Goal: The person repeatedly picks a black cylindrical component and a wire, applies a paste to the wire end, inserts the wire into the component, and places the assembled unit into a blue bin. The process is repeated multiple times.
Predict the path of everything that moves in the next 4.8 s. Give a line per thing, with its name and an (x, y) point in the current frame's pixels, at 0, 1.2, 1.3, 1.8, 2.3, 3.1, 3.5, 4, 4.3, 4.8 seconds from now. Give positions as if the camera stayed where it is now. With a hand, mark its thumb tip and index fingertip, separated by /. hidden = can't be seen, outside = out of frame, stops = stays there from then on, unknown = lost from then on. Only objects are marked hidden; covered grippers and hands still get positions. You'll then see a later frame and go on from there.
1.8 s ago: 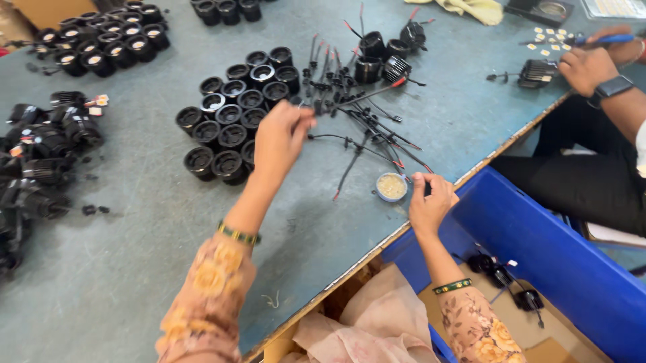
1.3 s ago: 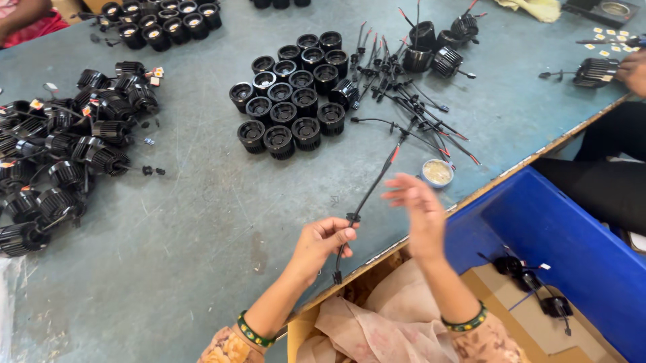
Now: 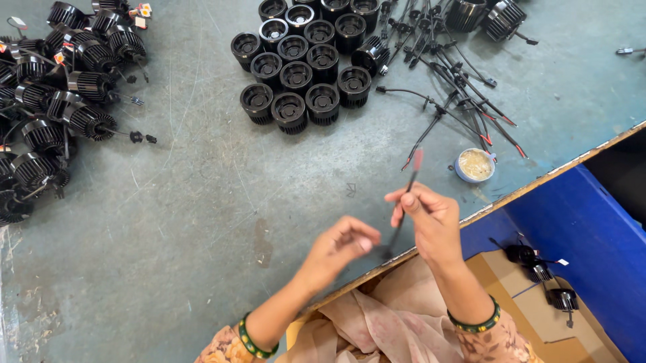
black cable with red wire tip and grommet: (401, 218) (510, 208) (519, 198) (508, 191) (505, 191) (504, 191) (512, 211) (504, 211) (501, 216) (457, 272)
left hand: (364, 242)/(369, 235) (371, 258)/(373, 243) (371, 259)/(372, 245) (370, 262)/(370, 247) (372, 263)/(371, 248) (372, 263)/(371, 248) (372, 263)/(371, 249) (371, 263)/(371, 248) (372, 263)/(373, 248) (371, 280)/(373, 264)
right hand: (401, 199)/(390, 203) (487, 192)/(486, 191) (501, 180)/(501, 179) (487, 178)/(492, 176) (487, 179)/(491, 176) (487, 180)/(491, 177) (514, 176)/(518, 173) (520, 183)/(515, 175) (506, 185)/(503, 176) (584, 239)/(576, 234)

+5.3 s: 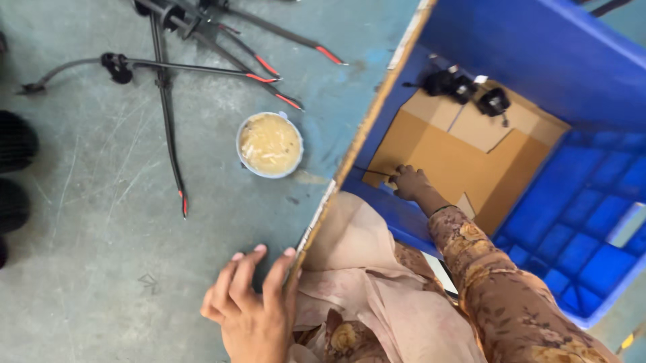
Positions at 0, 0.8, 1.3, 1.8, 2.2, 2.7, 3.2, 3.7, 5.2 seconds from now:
black cable with red wire tip and grommet: (382, 174) (392, 166) (403, 157) (332, 288) (332, 285) (356, 128) (356, 164) (327, 295) (354, 72)
left hand: (294, 263)/(286, 252) (293, 269)/(293, 254) (341, 279)/(326, 259) (329, 276)/(323, 262) (324, 261)/(326, 249) (240, 299)/(227, 290) (254, 297)/(240, 284) (291, 276)/(289, 265) (251, 283)/(237, 272)
right hand: (394, 193)/(389, 178) (377, 167)/(375, 161) (413, 164)/(405, 159) (349, 237)/(341, 233) (333, 254)/(330, 248) (337, 116)/(339, 108) (329, 124)/(328, 123) (314, 243)/(310, 242) (323, 73)/(333, 71)

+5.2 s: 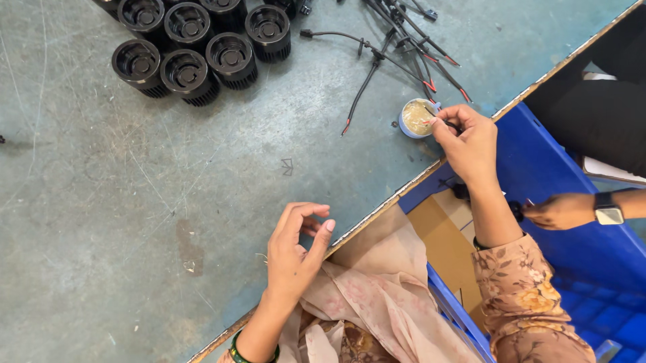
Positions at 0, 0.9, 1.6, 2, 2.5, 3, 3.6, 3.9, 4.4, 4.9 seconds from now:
black cable with red wire tip and grommet: (452, 128) (462, 147) (379, 244) (373, 248) (386, 235) (465, 124) (454, 121) (475, 118) (393, 254) (386, 257)
left hand: (330, 222)/(324, 208) (331, 222)/(326, 210) (348, 221)/(346, 210) (348, 222)/(347, 212) (344, 223)/(343, 214) (344, 227)/(344, 217) (347, 230)/(346, 221) (346, 227)/(345, 218) (371, 224)/(370, 207) (372, 227)/(370, 214)
right hand: (433, 120)/(438, 123) (452, 122)/(453, 122) (395, 194)/(389, 197) (396, 192)/(383, 200) (408, 199)/(404, 196) (444, 116)/(447, 115) (434, 119)/(439, 114) (453, 112)/(456, 107) (408, 201)/(401, 206) (384, 223)/(373, 223)

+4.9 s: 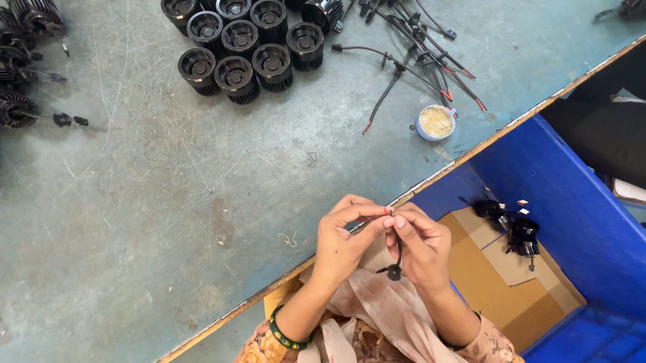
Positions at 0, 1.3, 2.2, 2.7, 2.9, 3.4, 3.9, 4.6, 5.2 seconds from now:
black cable with red wire tip and grommet: (399, 252) (411, 235) (389, 269) (385, 262) (386, 262) (378, 267) (373, 267) hidden hidden
black finned cylindrical housing: (273, 67) (276, 58) (290, 178) (290, 188) (291, 190) (289, 191) (289, 192) (309, 234) (312, 238)
left hand: (387, 221)/(386, 209) (298, 75)/(263, 48) (270, 172)/(308, 162) (277, 190)/(312, 168) (278, 193)/(315, 170) (276, 195)/(312, 171) (275, 198)/(310, 173) (338, 270)/(323, 208) (344, 274)/(328, 213)
right hand: (399, 220)/(388, 220) (412, 226)/(410, 220) (369, 244)/(361, 240) (364, 229)/(353, 232) (365, 230)/(354, 234) (357, 230)/(346, 236) (353, 226)/(342, 232) (346, 252)/(341, 244) (354, 251)/(352, 243)

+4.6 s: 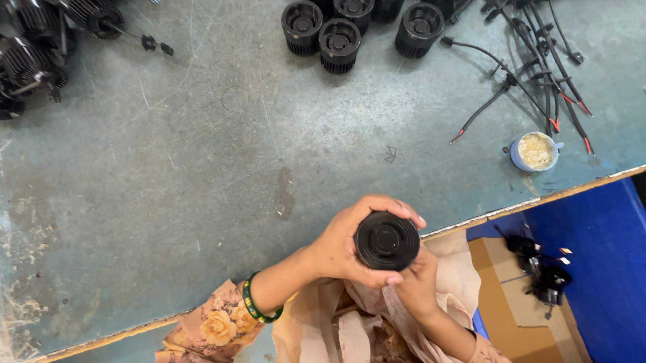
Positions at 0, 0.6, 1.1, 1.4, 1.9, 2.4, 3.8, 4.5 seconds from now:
black cable with red wire tip and grommet: hidden hidden hidden (379, 265) (379, 258) (392, 280) (361, 264) (351, 275)
black finned cylindrical housing: (387, 241) (389, 245) (386, 232) (386, 223) (370, 215) (382, 230) (387, 225) (393, 248)
left hand: (396, 281)/(399, 214) (400, 286)/(404, 221) (397, 268)/(395, 212) (399, 254)/(388, 224) (389, 249)/(374, 218) (395, 267)/(389, 222) (399, 250)/(386, 218) (399, 284)/(394, 228)
right hand: (384, 254)/(381, 246) (392, 257)/(391, 247) (392, 249)/(399, 221) (393, 245)/(401, 230) (381, 248)/(379, 241) (395, 256)/(387, 236) (402, 227)/(388, 224) (423, 257)/(410, 260)

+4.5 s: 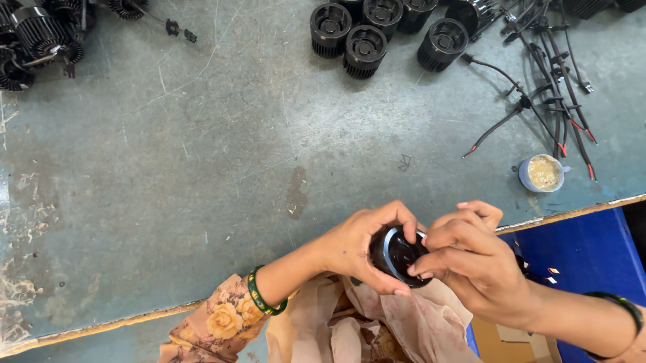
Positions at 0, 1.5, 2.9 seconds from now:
black cable with red wire tip and grommet: (357, 279) (356, 207) (423, 220)
black finned cylindrical housing: (401, 256) (357, 157) (370, 205)
left hand: (404, 292)/(403, 236) (379, 190)/(363, 120) (378, 241)/(379, 173)
right hand: (429, 267)/(417, 269) (368, 158)/(369, 158) (393, 218)/(389, 208)

